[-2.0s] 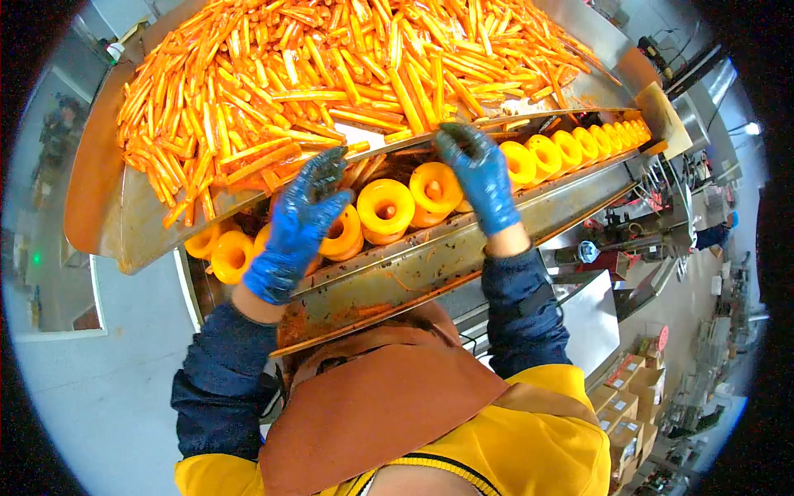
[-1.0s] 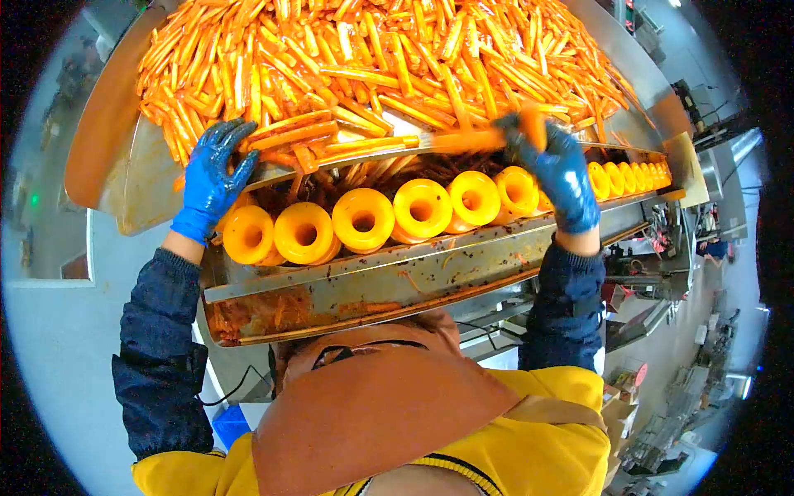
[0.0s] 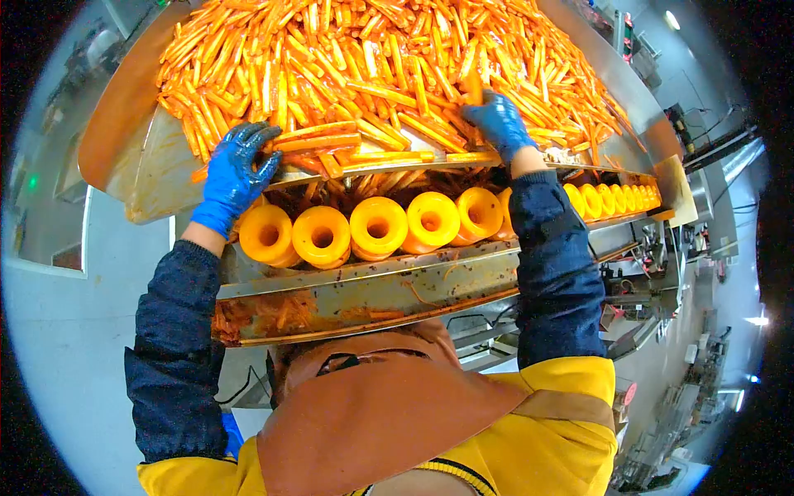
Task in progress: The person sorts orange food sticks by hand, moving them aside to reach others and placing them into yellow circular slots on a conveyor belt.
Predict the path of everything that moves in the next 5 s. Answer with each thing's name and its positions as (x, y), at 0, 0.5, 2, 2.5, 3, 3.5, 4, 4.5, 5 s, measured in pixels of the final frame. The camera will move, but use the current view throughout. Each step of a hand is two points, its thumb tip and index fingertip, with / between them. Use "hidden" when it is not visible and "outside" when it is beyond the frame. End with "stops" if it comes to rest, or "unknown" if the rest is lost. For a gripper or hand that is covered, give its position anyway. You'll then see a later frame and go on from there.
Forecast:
bunch of orange food sticks: (474, 88) (466, 180) hidden hidden hidden hidden hidden hidden hidden
bunch of orange food sticks: hidden hidden (419, 110) (457, 160) (437, 207) (379, 213) (373, 221) hidden hidden
bunch of orange food sticks: (318, 136) (318, 136) (318, 136) (318, 136) (318, 136) (318, 136) (332, 136) (283, 70) (223, 191)
bunch of orange food sticks: hidden hidden hidden hidden hidden hidden hidden (376, 140) (452, 200)
left hand: (277, 154)/(276, 130) (274, 156)/(273, 131) (274, 153)/(272, 131) (274, 153)/(272, 132) (274, 153)/(273, 133) (275, 155)/(272, 132) (326, 164)/(353, 124) (290, 86)/(281, 64) (219, 183)/(222, 162)
right hand: (462, 108)/(479, 101) (432, 197)/(431, 181) (418, 129)/(430, 116) (445, 144)/(438, 130) (420, 194)/(423, 177) (366, 198)/(373, 182) (372, 193)/(379, 182) (382, 159)/(387, 133) (426, 196)/(425, 184)

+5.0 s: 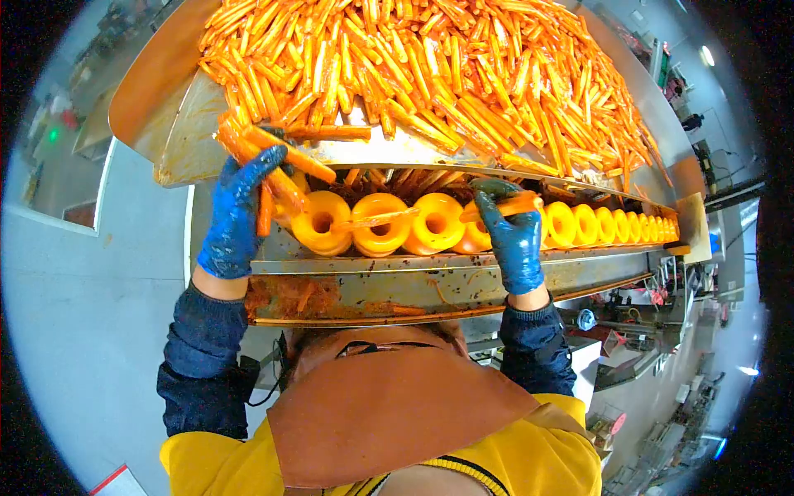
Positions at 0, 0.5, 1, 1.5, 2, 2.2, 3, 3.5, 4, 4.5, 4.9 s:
bunch of orange food sticks: (267, 164) (303, 191) (350, 192) (280, 196) (279, 180) (272, 185) hidden hidden hidden hidden hidden
bunch of orange food sticks: (502, 207) (418, 215) hidden hidden hidden hidden hidden hidden hidden hidden hidden
orange food stick: hidden hidden hidden (404, 174) (440, 192) hidden hidden hidden hidden hidden hidden
bunch of orange food sticks: hidden hidden hidden hidden hidden hidden (549, 135) (474, 180) (355, 195) (413, 137) hidden
orange food stick: hidden hidden hidden hidden hidden hidden hidden (333, 74) (254, 127) (297, 215) hidden
left hand: (273, 153)/(274, 132) (321, 191)/(319, 175) (382, 210)/(375, 183) (306, 198)/(310, 183) (326, 191)/(327, 166) (297, 189)/(299, 170) (341, 118)/(352, 86) (330, 97)/(321, 86) (256, 149)/(255, 140) (297, 191)/(315, 163) (299, 128)/(319, 103)
right hand: (478, 199)/(479, 187) (418, 226)/(412, 205) (371, 241)/(377, 207) (403, 216)/(416, 189) (418, 207)/(432, 190) (437, 221)/(448, 195) (532, 131)/(546, 129) (472, 162)/(462, 150) (338, 189)/(338, 162) (403, 143)/(403, 122) (431, 130)/(440, 105)

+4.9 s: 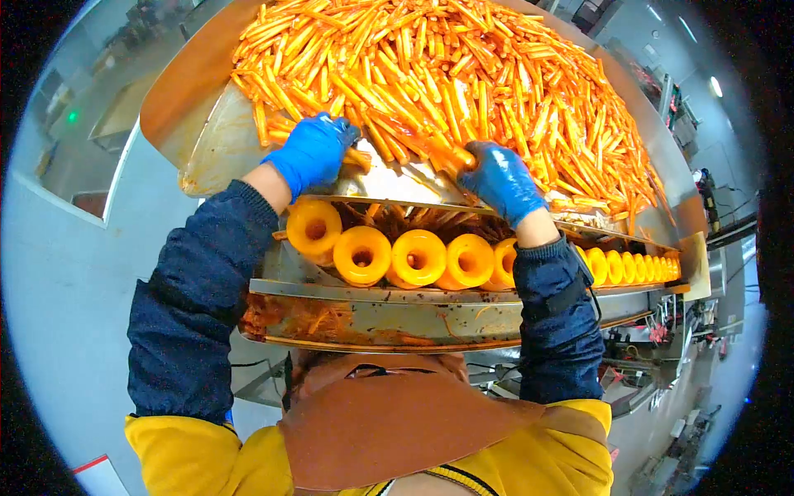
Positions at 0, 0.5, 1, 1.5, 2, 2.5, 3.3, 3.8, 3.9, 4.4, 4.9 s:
bunch of orange food sticks: (325, 144) (271, 133) (226, 174) (223, 216) (232, 237) (297, 233) (304, 226) (259, 211) (265, 204) hidden hidden
bunch of orange food sticks: (447, 154) (497, 138) (428, 214) (388, 210) hidden hidden hidden hidden hidden hidden hidden
left hand: (331, 157)/(352, 135) (291, 139)/(294, 125) (219, 164)/(226, 145) (219, 202)/(229, 185) (236, 227)/(225, 199) (308, 229)/(304, 218) (315, 221)/(310, 216) (270, 193)/(270, 182) (281, 190)/(280, 181) (266, 154)/(289, 115) (290, 149)/(298, 130)
right hand: (457, 174)/(467, 150) (479, 153)/(486, 142) (401, 221)/(408, 221) (353, 206)/(359, 204) (476, 172)/(482, 160) (520, 164)/(524, 164) stops

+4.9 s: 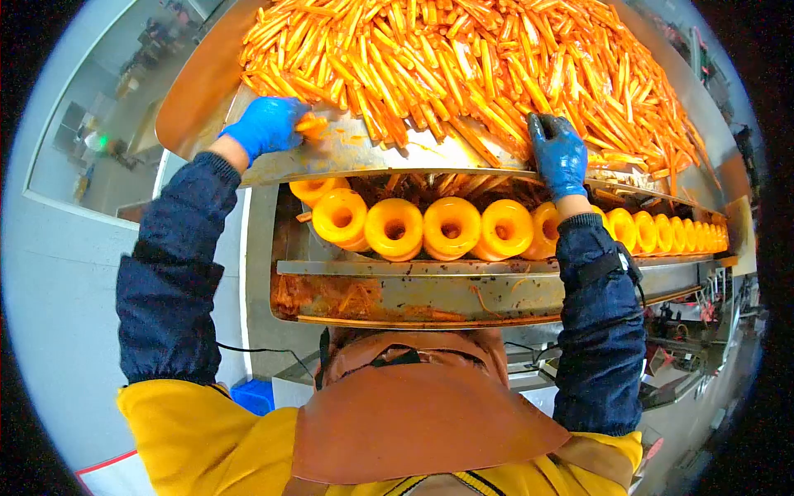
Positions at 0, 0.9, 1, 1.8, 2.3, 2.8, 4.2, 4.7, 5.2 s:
bunch of orange food sticks: (309, 125) (332, 200) (316, 202) hidden hidden hidden hidden hidden hidden
bunch of orange food sticks: hidden hidden hidden (278, 91) (303, 104) (337, 113) (324, 201) hidden hidden
bunch of orange food sticks: hidden hidden hidden hidden hidden (348, 149) (348, 149) (359, 159) (399, 117)
left hand: (295, 135)/(302, 117) (327, 195)/(332, 182) (305, 181)/(315, 166) (255, 129)/(264, 109) (310, 85)/(293, 74) (326, 119)/(343, 100) (352, 199)/(347, 172) (353, 177)/(363, 150) (385, 119)/(401, 108)

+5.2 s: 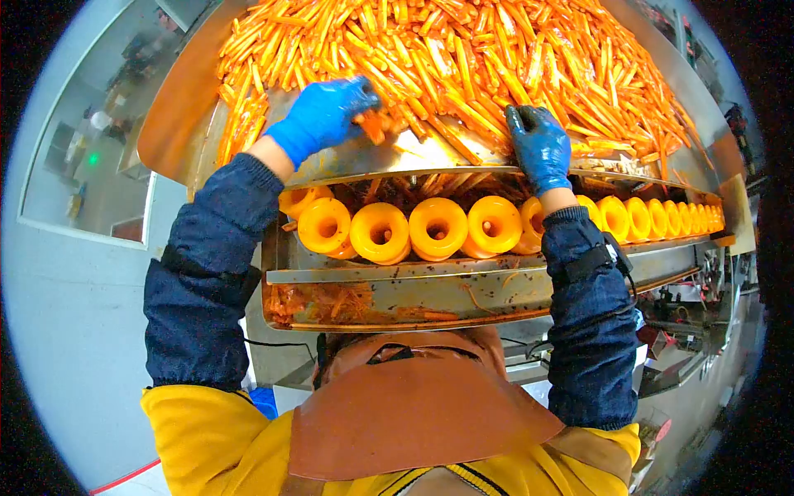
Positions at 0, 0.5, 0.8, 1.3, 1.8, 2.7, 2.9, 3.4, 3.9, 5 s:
bunch of orange food sticks: (375, 120) (285, 132) (340, 215) (363, 229) (353, 230) (296, 224) (309, 236) (266, 196) hidden hidden
bunch of orange food sticks: hidden hidden hidden (441, 201) (415, 199) hidden hidden hidden hidden hidden
bunch of orange food sticks: (241, 131) (241, 131) (241, 131) (241, 131) (241, 131) (241, 131) (241, 131) (241, 131) (261, 112) hidden
left hand: (360, 124)/(376, 111) (274, 103)/(277, 89) (343, 196)/(343, 187) (382, 220)/(380, 202) (372, 210)/(370, 192) (301, 200)/(311, 195) (308, 204)/(313, 199) (259, 165)/(247, 147) (274, 130)/(257, 109) (287, 146)/(282, 139)
right hand: (510, 110)/(520, 113) (509, 110)/(520, 112) (511, 109)/(519, 112) (429, 227)/(434, 204) (399, 229)/(403, 207) (413, 231)/(418, 203) (424, 231)/(429, 206) (438, 237)/(439, 217) (497, 119)/(502, 110) (501, 103)/(524, 82)

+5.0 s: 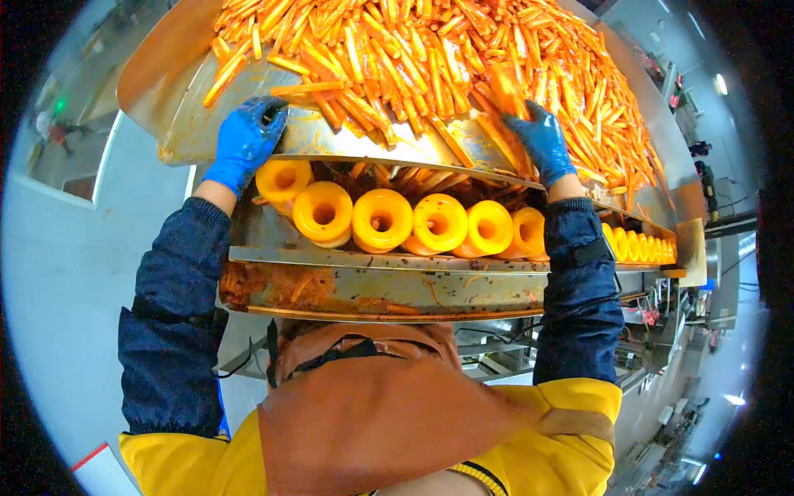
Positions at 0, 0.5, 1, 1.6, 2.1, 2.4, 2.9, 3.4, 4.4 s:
bunch of orange food sticks: (509, 99) (481, 160) (391, 187) (398, 208) (410, 178) hidden hidden hidden hidden
bunch of orange food sticks: hidden hidden hidden hidden hidden hidden (510, 116) (421, 193) hidden
right hand: (505, 116)/(526, 102) (474, 150)/(472, 131) (414, 211)/(419, 183) (398, 222)/(386, 186) (418, 155)/(407, 146) (445, 132)/(468, 117) (493, 116)/(502, 114) (395, 195)/(395, 177) (457, 91)/(467, 79)

